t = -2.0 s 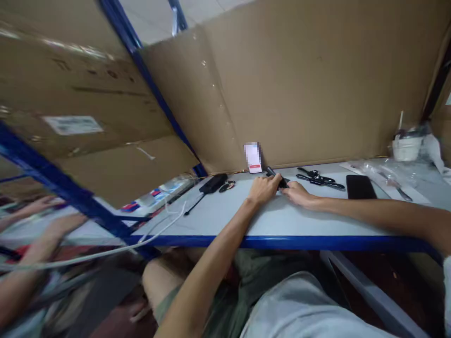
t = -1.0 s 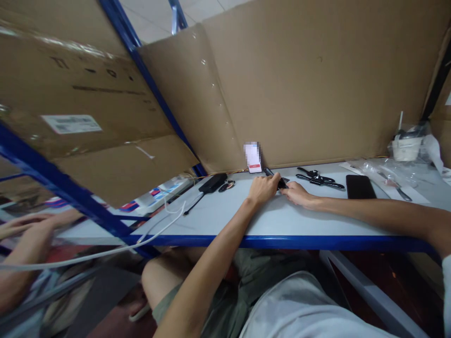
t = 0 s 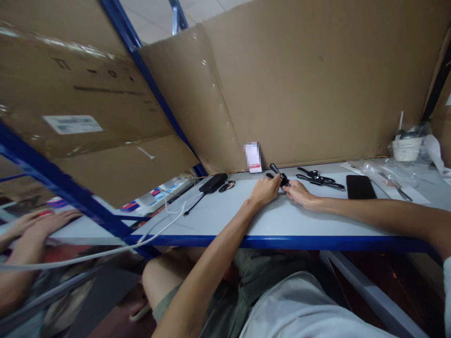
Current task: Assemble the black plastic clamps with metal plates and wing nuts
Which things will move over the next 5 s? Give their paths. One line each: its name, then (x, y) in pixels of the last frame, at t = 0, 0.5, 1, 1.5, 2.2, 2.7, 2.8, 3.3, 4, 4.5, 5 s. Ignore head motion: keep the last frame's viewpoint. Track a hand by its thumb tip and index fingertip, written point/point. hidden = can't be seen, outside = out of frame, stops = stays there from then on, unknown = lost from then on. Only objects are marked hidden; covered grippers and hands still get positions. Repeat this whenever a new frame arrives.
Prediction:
left hand: (281, 181)/(279, 182) (281, 180)/(279, 184) (280, 183)/(278, 183) (280, 184)/(278, 183) (279, 182)/(278, 177) (281, 183)/(275, 182) (280, 181)/(275, 183) (278, 175)/(278, 184) (280, 179)/(278, 185) (280, 184)/(279, 184) (270, 186)/(273, 184)

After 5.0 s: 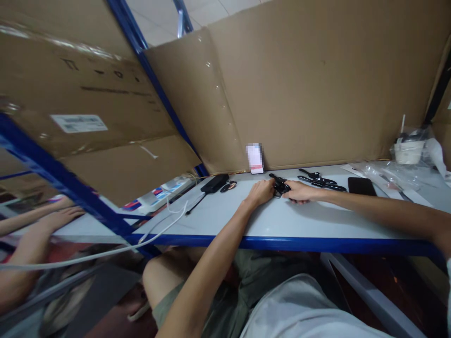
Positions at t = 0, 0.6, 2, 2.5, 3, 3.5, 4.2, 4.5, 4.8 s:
bunch of black plastic clamps: (280, 185) (284, 187) (287, 186) stops
left hand: (271, 187)/(274, 185) (270, 186)/(269, 186) (289, 183)/(284, 183) (290, 182)/(287, 188) (289, 181)/(287, 192) (288, 187)/(287, 182) (288, 184)/(285, 187) (288, 185)/(286, 185) (288, 188)/(287, 188)

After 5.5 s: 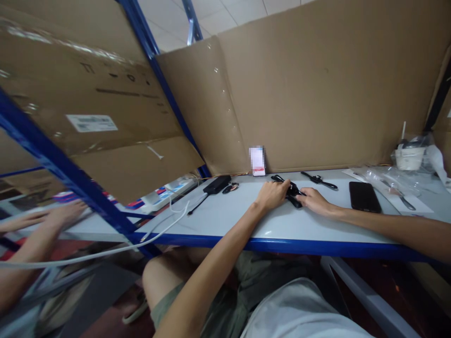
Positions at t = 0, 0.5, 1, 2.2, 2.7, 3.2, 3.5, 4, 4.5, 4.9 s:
left hand: (285, 190)/(287, 188) (286, 190)/(287, 188) (286, 190)/(288, 188) (286, 191)/(289, 188) (284, 189)/(286, 187) (284, 191)/(287, 188) (287, 191)/(287, 189) (288, 184)/(284, 188) (289, 189)/(286, 189) (278, 182)/(275, 183)

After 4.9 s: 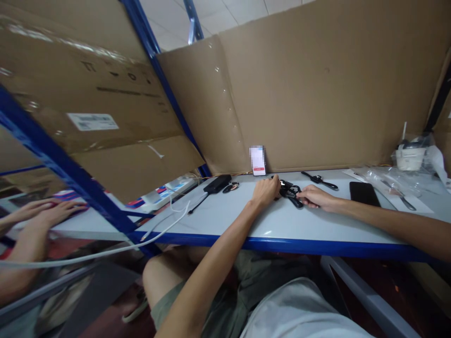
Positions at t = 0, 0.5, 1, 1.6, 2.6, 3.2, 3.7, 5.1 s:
left hand: (279, 181)/(276, 182) (277, 186)/(275, 184) (273, 186)/(273, 184) (279, 182)/(278, 181) (289, 185)/(285, 186) (292, 190)/(286, 186) (292, 190)/(287, 188) (287, 189)/(288, 188)
right hand: (296, 196)/(302, 199) (303, 194)/(309, 196) (329, 187)/(328, 188) (317, 180)/(325, 180) (296, 197)/(299, 203) stops

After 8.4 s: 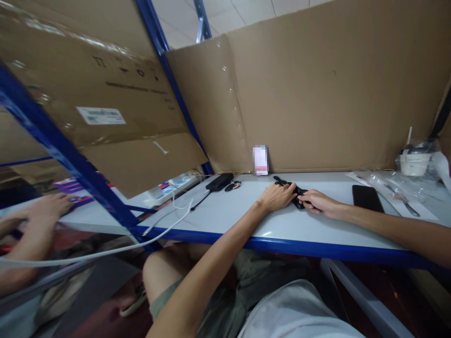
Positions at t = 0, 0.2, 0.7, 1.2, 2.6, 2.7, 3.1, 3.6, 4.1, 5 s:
bunch of black plastic clamps: (296, 194) (296, 194) (295, 194) (296, 193) (291, 190) (292, 191) (295, 191) (299, 192) (297, 191) (291, 186)
black plastic clamp: hidden hidden hidden hidden (316, 183) (317, 183) (316, 184) (317, 184) (309, 171) (311, 170)
left hand: (296, 193)/(293, 191) (295, 192)/(292, 190) (291, 192)/(292, 190) (293, 192)/(292, 191) (276, 189)/(279, 188) (278, 188)/(279, 189) (293, 194)/(290, 189) (302, 204)/(302, 190) (287, 189)/(286, 186) (271, 186)/(274, 180)
right hand: (298, 197)/(302, 204) (298, 197)/(302, 204) (299, 196)/(301, 202) (302, 200)/(304, 201) (323, 186)/(326, 188) (323, 184)/(327, 187) (323, 195)/(323, 195) (320, 196)/(324, 197) (307, 175)/(315, 185) (310, 180)/(309, 186)

